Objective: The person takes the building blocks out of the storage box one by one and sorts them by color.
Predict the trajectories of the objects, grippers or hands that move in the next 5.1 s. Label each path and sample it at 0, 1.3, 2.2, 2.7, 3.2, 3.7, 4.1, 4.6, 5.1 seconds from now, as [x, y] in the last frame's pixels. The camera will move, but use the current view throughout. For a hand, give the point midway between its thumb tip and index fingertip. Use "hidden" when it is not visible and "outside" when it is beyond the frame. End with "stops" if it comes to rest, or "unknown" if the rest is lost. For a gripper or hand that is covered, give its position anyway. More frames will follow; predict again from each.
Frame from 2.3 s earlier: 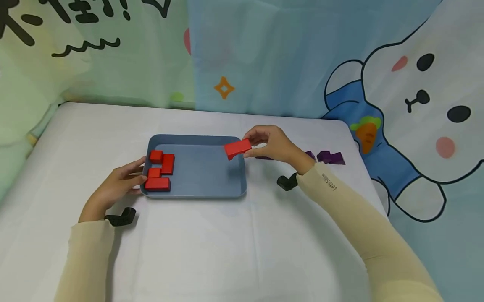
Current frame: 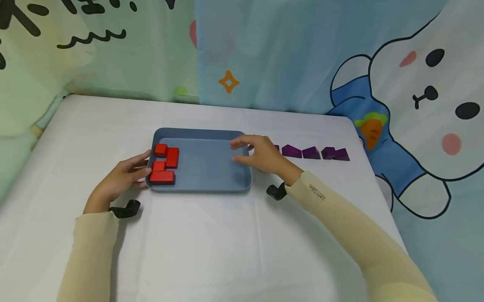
thick red rectangular block: [162, 178] [161, 177] [224, 165] [260, 161] [294, 160] [298, 167] stops
right hand: [248, 152] [189, 176] [246, 164] [282, 161] [313, 162] [316, 166] [317, 159] [274, 143] [221, 144]

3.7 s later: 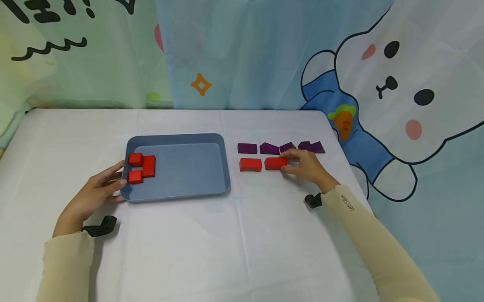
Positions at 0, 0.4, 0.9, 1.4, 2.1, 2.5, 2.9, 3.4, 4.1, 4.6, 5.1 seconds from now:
slim red rectangular block: [149, 166] [149, 166] [149, 166] [149, 166] [146, 165] [151, 171] [153, 170] [191, 149] [264, 147] [296, 155] [298, 164]
right hand: [294, 162] [293, 155] [250, 142] [197, 147] [171, 157] [179, 164] [181, 162] [217, 146] [284, 146] [314, 154] [315, 162]

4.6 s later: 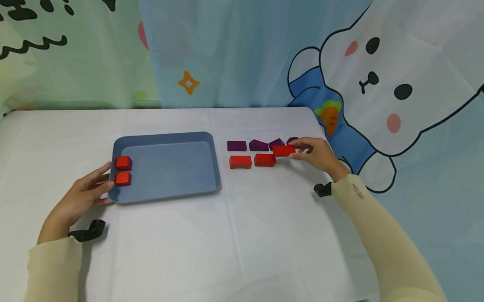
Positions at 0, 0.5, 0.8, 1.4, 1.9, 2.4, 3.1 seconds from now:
slim red rectangular block: [284, 151] [286, 160] [282, 162] stops
right hand: [301, 150] [303, 157] [303, 157] [251, 142] [206, 136] [179, 135] [149, 154]

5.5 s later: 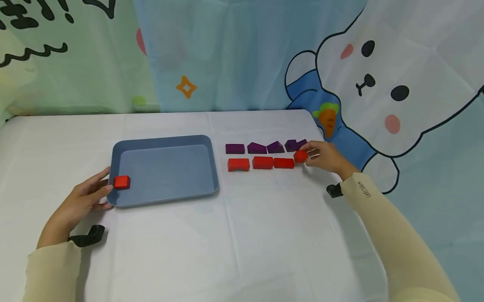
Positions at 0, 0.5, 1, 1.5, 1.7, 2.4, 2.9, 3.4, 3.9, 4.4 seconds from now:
small red cube: [122, 182] [122, 182] [122, 182] [122, 182] [122, 182] [122, 182] [122, 182] [121, 178] [148, 164] [195, 153]
right hand: [313, 157] [314, 158] [287, 146] [242, 150] [225, 152] [169, 158] [147, 168] [145, 173] [168, 161] [211, 151]

